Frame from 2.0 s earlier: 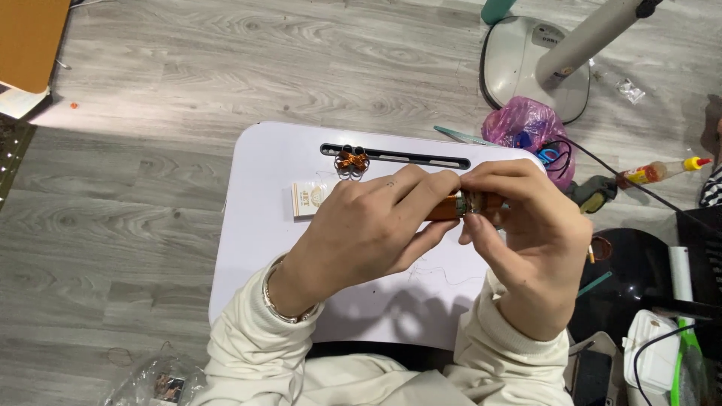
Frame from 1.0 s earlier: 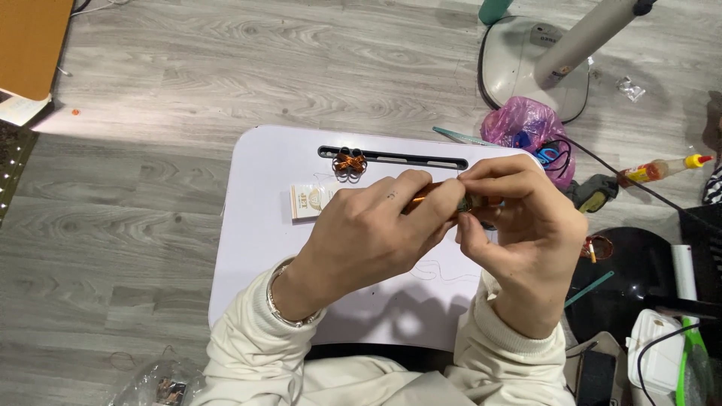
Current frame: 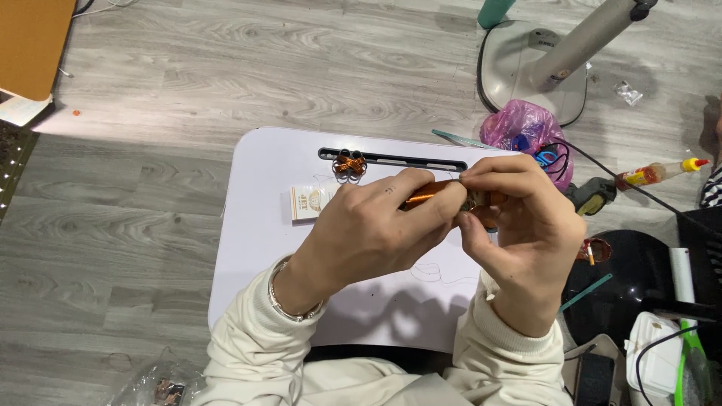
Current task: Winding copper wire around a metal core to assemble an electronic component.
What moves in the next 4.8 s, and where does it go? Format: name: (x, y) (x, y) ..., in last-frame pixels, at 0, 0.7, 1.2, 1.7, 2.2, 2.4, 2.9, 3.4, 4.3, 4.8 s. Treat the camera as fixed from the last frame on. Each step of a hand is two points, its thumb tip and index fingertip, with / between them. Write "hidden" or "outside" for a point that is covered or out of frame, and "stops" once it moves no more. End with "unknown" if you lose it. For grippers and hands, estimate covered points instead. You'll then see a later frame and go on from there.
copper-wound metal core: (447, 198) (438, 196) (441, 185) (439, 185) (437, 190) (437, 190) (416, 167) (422, 202) (426, 215) (435, 225)
left hand: (446, 203)/(456, 190) (448, 217)/(439, 178) (449, 202)/(439, 174) (447, 200)/(437, 176) (449, 211)/(438, 176) (444, 207)/(436, 173) (425, 178)/(411, 158) (429, 216)/(422, 189) (432, 230)/(427, 195) (434, 243)/(449, 199)
right hand: (456, 207)/(469, 182) (456, 214)/(487, 167) (458, 196)/(499, 137) (454, 195)/(480, 153) (461, 207)/(486, 156) (528, 172)/(458, 129) (448, 188)/(445, 190) (447, 211)/(442, 205) (447, 199)/(446, 198) (453, 193)/(450, 194)

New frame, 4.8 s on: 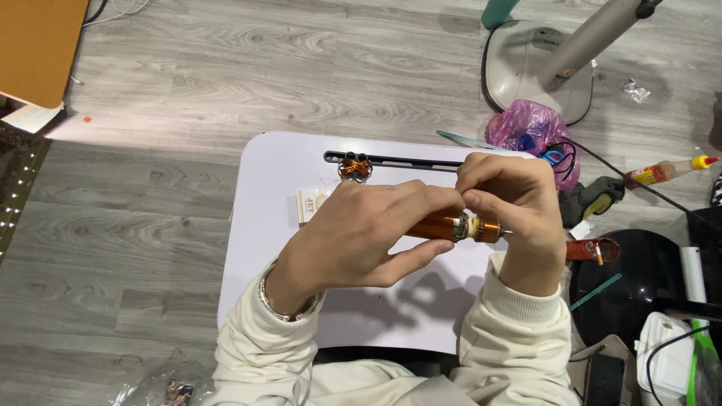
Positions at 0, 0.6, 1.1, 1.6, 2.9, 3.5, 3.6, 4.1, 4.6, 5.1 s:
copper-wound metal core: (444, 227) (442, 195) (448, 202) (451, 197) (443, 194) (437, 183) (434, 183) (338, 200) (325, 256) (361, 249)
left hand: (444, 245)/(458, 201) (442, 208)/(441, 176) (454, 204)/(445, 184) (452, 198)/(446, 182) (443, 202)/(440, 171) (443, 198)/(437, 162) (440, 201)/(436, 158) (350, 218)/(338, 181) (331, 266)/(328, 246) (362, 258)/(362, 238)
right hand: (462, 195)/(459, 196) (486, 216)/(477, 168) (459, 204)/(464, 181) (457, 203)/(466, 180) (445, 205)/(454, 180) (493, 201)/(476, 152) (547, 194)/(483, 143) (450, 175)/(437, 166) (352, 224)/(348, 197) (379, 226)/(375, 198)

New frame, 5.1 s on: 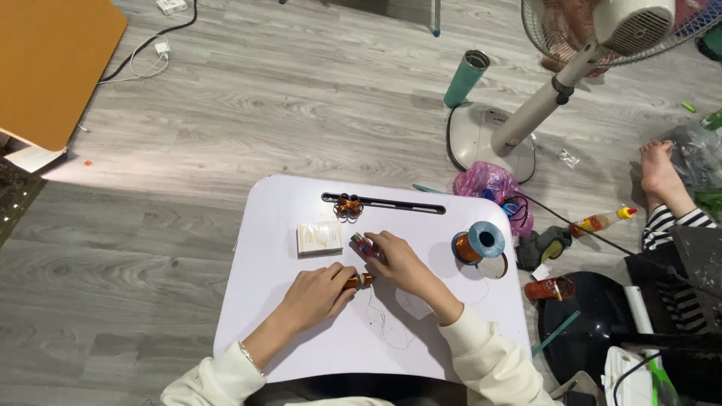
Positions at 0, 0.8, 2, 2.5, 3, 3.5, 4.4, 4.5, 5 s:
copper-wound metal core: (353, 282) (335, 266) (336, 267) (342, 268) (348, 270) (369, 279) (392, 290) (391, 290) (383, 290)
white cigarette pack: (319, 238) (316, 239) (320, 240) (225, 263) (122, 388) stops
red and blue lighter: (364, 245) (378, 234) stops
blue spool of copper wire: (478, 242) (478, 242) (478, 242) (478, 242) (478, 242) (470, 244) (396, 258) stops
left hand: (354, 289)/(354, 272) (335, 273)/(332, 259) (333, 275)/(332, 262) (335, 267)/(324, 242) (340, 277)/(337, 261) (368, 284)/(368, 272) (395, 293)/(391, 283) (395, 294)/(390, 282) (393, 292)/(382, 277)
right hand: (369, 261)/(365, 237) (334, 246)/(329, 225) (338, 256)/(337, 227) (250, 270)/(250, 233) (180, 362)/(171, 323) (460, 250)/(473, 221) (387, 254)/(388, 235) stops

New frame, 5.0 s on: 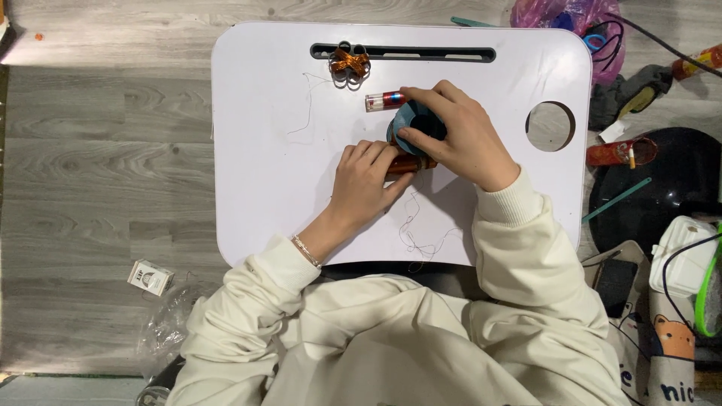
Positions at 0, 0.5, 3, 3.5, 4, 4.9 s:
right hand: (403, 127)/(402, 93) (411, 122)/(417, 75) unknown

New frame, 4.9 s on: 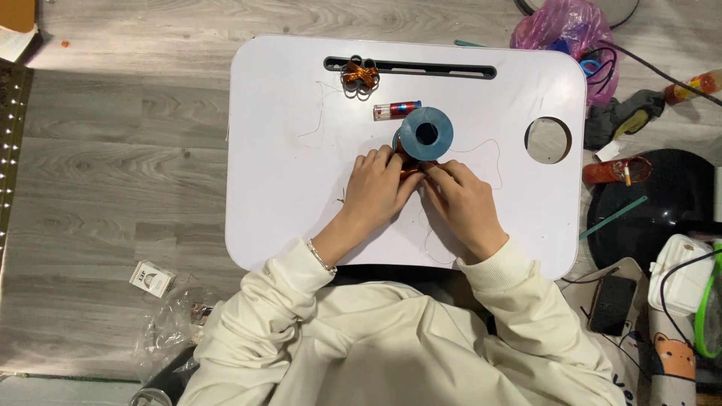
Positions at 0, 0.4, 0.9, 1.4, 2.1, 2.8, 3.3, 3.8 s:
copper-wound metal core: (411, 171) (410, 180) (391, 203) (412, 242) (429, 236) (442, 262) stops
left hand: (420, 175)/(402, 163) (414, 188)/(399, 172) (391, 220)/(378, 189) (403, 270)/(404, 226) (422, 262)/(416, 225) (432, 291)/(433, 247) (436, 291)/(436, 247) (436, 276)/(439, 246)
right hand: (426, 181)/(426, 172) (427, 186)/(428, 165) (430, 212)/(417, 170) (449, 230)/(419, 224) (479, 235)/(459, 207) (453, 253)/(445, 248) (454, 245)/(453, 249) (447, 230)/(442, 233)

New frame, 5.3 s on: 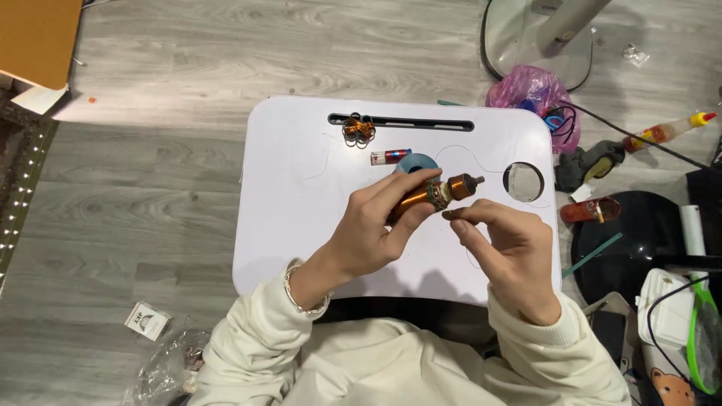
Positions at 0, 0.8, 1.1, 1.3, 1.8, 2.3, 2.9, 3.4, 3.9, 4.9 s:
copper-wound metal core: (429, 195) (443, 214) (446, 223) (441, 230) (449, 245) (454, 250) (455, 250) (458, 257) (461, 256) (459, 273)
left hand: (432, 205)/(437, 175) (442, 235)/(438, 221) (451, 239)/(436, 233) (448, 251)/(446, 222) (449, 265)/(449, 232) (453, 269)/(447, 241) (458, 266)/(461, 225) (458, 263)/(465, 242) (454, 274)/(466, 260) (456, 283)/(465, 289)
right hand: (452, 222)/(446, 220) (463, 221)/(468, 221) (468, 220)/(468, 219) (465, 221)/(457, 224) (462, 230)/(455, 235) (468, 230)/(466, 239) (469, 230)/(468, 238) (471, 234)/(469, 241) (468, 238)/(465, 241) (475, 259)/(468, 257)

